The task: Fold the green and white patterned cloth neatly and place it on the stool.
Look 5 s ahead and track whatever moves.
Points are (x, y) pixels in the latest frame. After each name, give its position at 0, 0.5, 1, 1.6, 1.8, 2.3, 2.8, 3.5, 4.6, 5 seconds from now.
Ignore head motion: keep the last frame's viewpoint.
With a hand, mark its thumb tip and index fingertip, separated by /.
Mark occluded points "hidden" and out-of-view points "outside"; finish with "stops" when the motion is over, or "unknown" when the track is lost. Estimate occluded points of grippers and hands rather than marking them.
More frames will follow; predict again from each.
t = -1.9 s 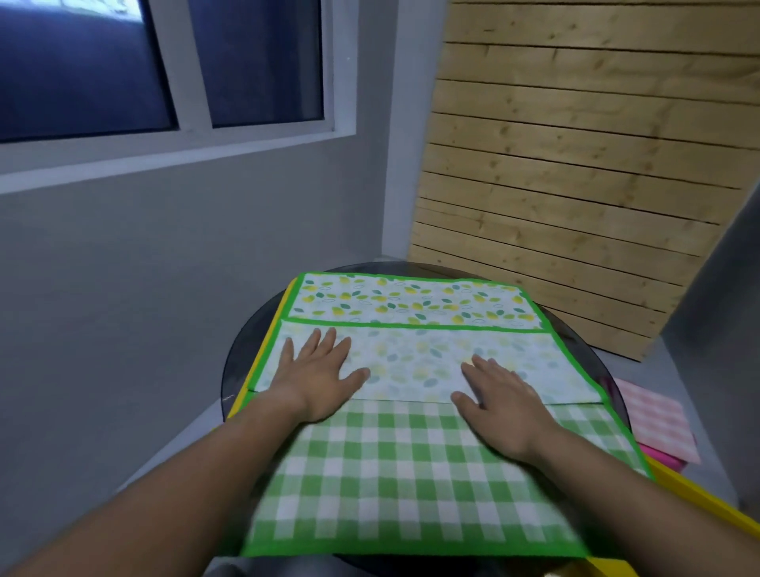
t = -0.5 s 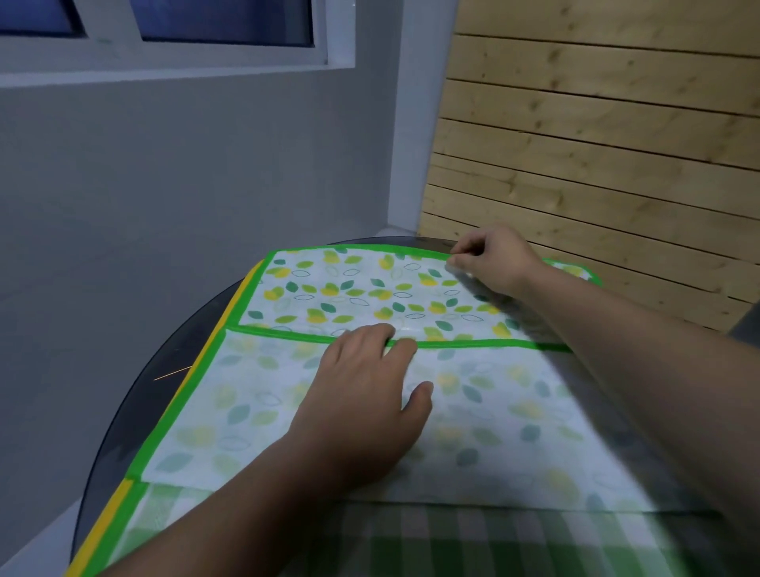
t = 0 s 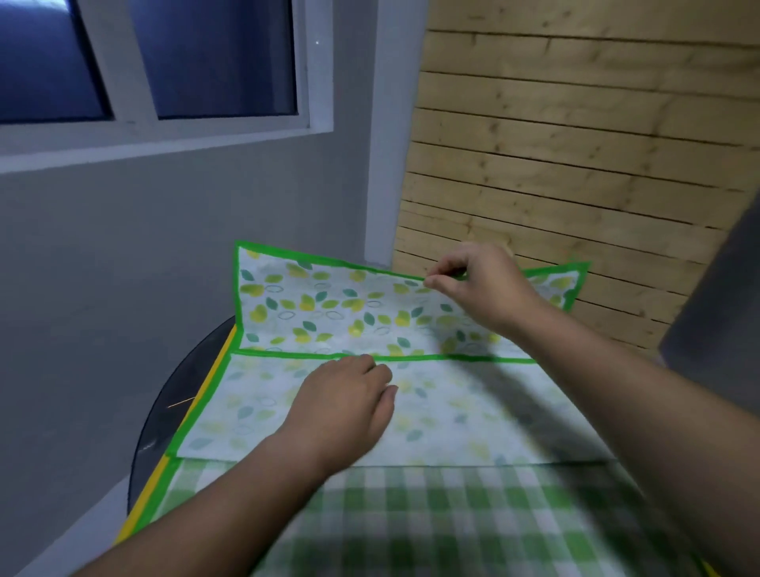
lemon and leaf patterned cloth: (410, 363) (412, 392) (405, 398) (402, 397) (402, 397) (402, 397) (402, 397) (402, 397) (381, 445) (396, 482)
left hand: (390, 387)/(376, 397) (394, 467)/(393, 420) (382, 459)/(398, 415) (382, 459)/(399, 424) (381, 464)/(396, 426) (387, 382)/(388, 342) (293, 368)/(256, 338) (380, 387)/(371, 347) (350, 391)/(320, 387) (355, 473)/(327, 400)
right hand: (423, 278)/(430, 286) (434, 444)/(437, 446) (435, 455)/(437, 462) (419, 398)/(411, 370) (404, 391)/(411, 351) (407, 391)/(409, 355) (408, 392)/(409, 355) (460, 381)/(476, 351) (447, 442)/(442, 423) (447, 566)/(444, 533)

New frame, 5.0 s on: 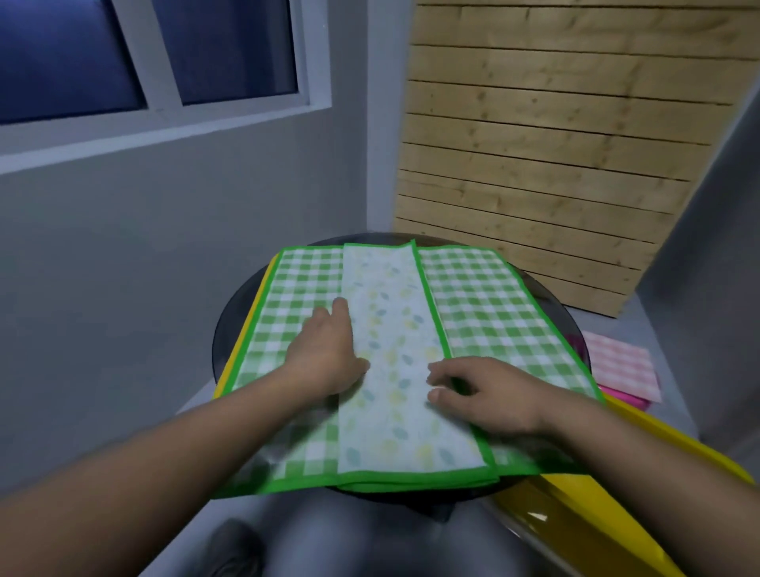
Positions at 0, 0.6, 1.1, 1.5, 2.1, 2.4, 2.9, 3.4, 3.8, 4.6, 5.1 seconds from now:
lemon and leaf patterned cloth: (394, 351) (390, 352) (389, 356) (391, 344) (398, 304) (399, 303) (389, 305) stops
left hand: (367, 357)/(345, 312) (403, 511)/(397, 454) (402, 512)/(399, 458) (401, 471)/(395, 442) (387, 316)/(381, 320) (376, 251)/(373, 258) (358, 331)/(338, 314) (366, 339)/(354, 331) (379, 339)/(360, 318) (380, 352)/(364, 313) (386, 365)/(382, 338)
right hand: (428, 394)/(429, 386) (432, 515)/(432, 470) (425, 492)/(434, 474) (424, 448)/(434, 450) (435, 309)/(443, 310) (426, 339)/(421, 315) (427, 327)/(440, 304) (426, 327)/(427, 324) (427, 341)/(425, 323) (436, 345)/(435, 315) (417, 371)/(419, 357)

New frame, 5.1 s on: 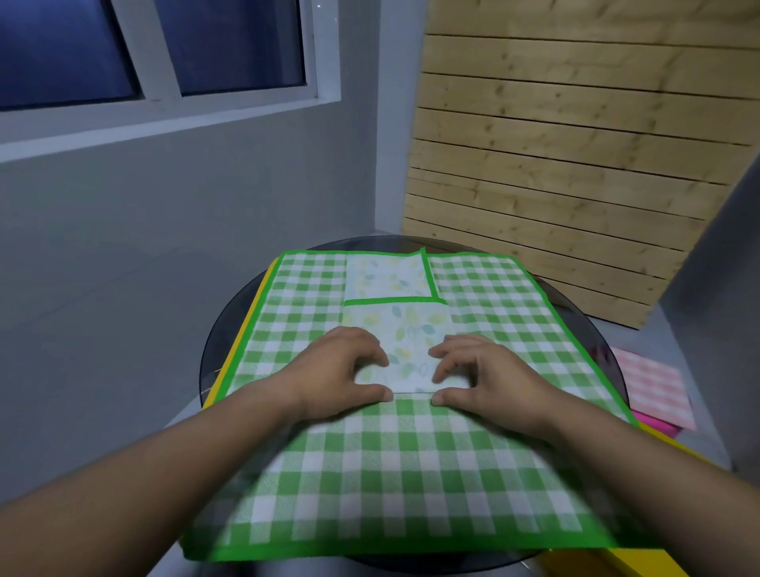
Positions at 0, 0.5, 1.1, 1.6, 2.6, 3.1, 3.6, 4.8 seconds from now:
lemon and leaf patterned cloth: (397, 321) (395, 321) (393, 310) (404, 312) (397, 336) stops
left hand: (395, 393)/(390, 359) (391, 391)/(389, 368) (370, 309)/(378, 325) (368, 303)/(347, 287) (356, 350)/(353, 328) (385, 362)/(375, 323) (387, 369)/(378, 328) (385, 326)/(361, 292)
right hand: (429, 401)/(432, 386) (433, 382)/(435, 387) (445, 334)/(450, 322) (448, 344)/(435, 335) (444, 356)/(449, 358) (446, 354)/(460, 364) (407, 381)/(401, 343) (420, 318)/(424, 289)

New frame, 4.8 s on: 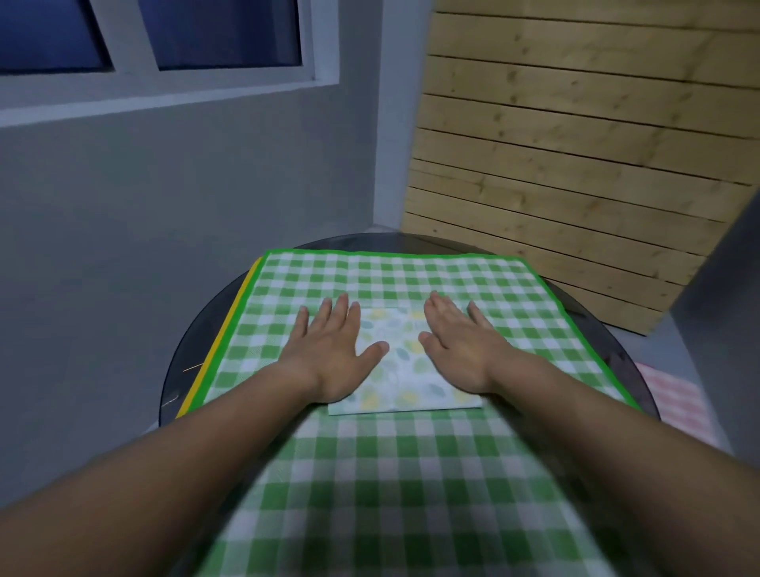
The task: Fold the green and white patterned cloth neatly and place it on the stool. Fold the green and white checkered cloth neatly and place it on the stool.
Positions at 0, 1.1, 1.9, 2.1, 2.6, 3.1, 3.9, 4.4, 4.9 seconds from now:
lemon and leaf patterned cloth: (400, 359) (417, 350) outside (759, 358) (683, 382) (670, 392) (675, 394) (697, 400) (687, 401)
left hand: (383, 340)/(355, 299) (367, 347)/(355, 331) (686, 346)/(651, 319) (701, 349)/(683, 334) (665, 387)/(645, 372) (666, 399)/(633, 384) (664, 401)/(628, 384) (677, 379)/(629, 359) (656, 303)/(650, 315)
right hand: (423, 331)/(427, 297) (466, 350)/(474, 336) outside outside (720, 398)/(723, 389) (692, 411)/(707, 400) (677, 423)/(699, 410) (695, 415)/(727, 397) (713, 367)/(701, 360)

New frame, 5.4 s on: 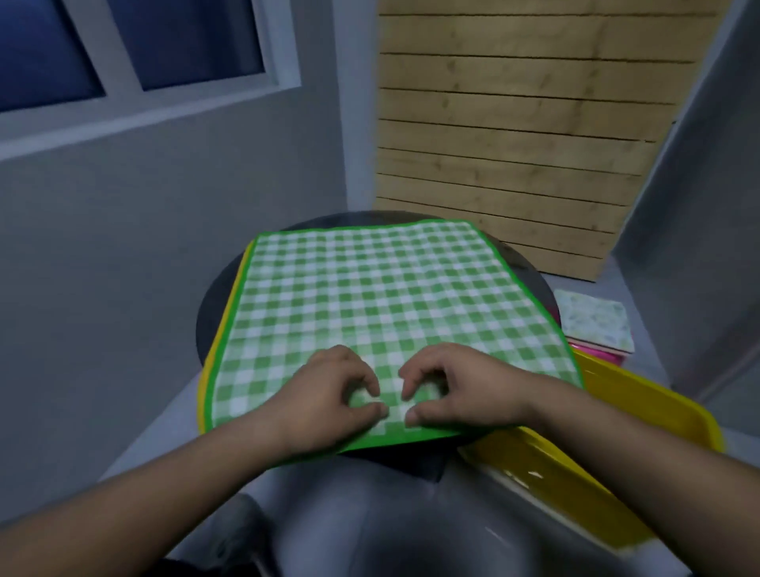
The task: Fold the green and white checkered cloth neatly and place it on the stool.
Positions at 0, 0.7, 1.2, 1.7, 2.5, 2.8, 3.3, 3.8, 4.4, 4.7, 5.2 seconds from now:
green and white checkered cloth: (380, 315) (385, 315) (381, 310) (380, 295) (388, 282) (382, 289) (381, 287) (378, 282) (371, 273) (369, 267) (369, 267)
left hand: (390, 410)/(380, 397) (387, 460)/(382, 415) (386, 436)/(377, 418) (378, 351)/(369, 360) (354, 231)/(343, 232) (357, 240)/(339, 248) (342, 257)/(333, 266) (337, 255)/(335, 264) (336, 253)/(331, 263) (348, 287)/(355, 282) (295, 312)/(280, 286)
right hand: (404, 416)/(405, 395) (404, 448)/(408, 432) (402, 428)/(406, 428) (406, 351)/(414, 349) (423, 228)/(427, 243) (418, 243)/(424, 256) (413, 258)/(419, 264) (410, 258)/(418, 263) (361, 310)/(363, 286) stops

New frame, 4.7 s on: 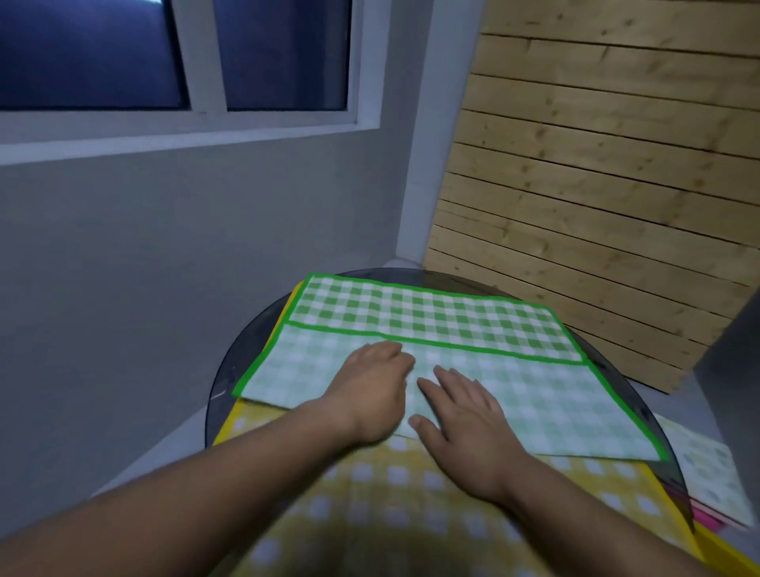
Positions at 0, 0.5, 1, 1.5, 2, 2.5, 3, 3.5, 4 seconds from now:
green and white checkered cloth: (433, 355) (433, 355) (433, 355) (433, 355) (419, 360) (422, 358) (447, 355) (454, 391) (449, 397)
left hand: (402, 376)/(409, 367) (331, 397)/(319, 353) (407, 398)/(408, 376) (413, 370)/(401, 372) (409, 354)/(395, 359) (409, 354)/(395, 357) (427, 373)/(403, 375) (437, 436)/(438, 368) (422, 442)/(423, 386)
right hand: (414, 412)/(418, 373) (415, 414)/(419, 374) (425, 409)/(423, 372) (557, 362)/(549, 370) (444, 294)/(451, 293) (446, 285)/(450, 291) (473, 286)/(481, 293) (477, 429)/(488, 430) (482, 440)/(486, 450)

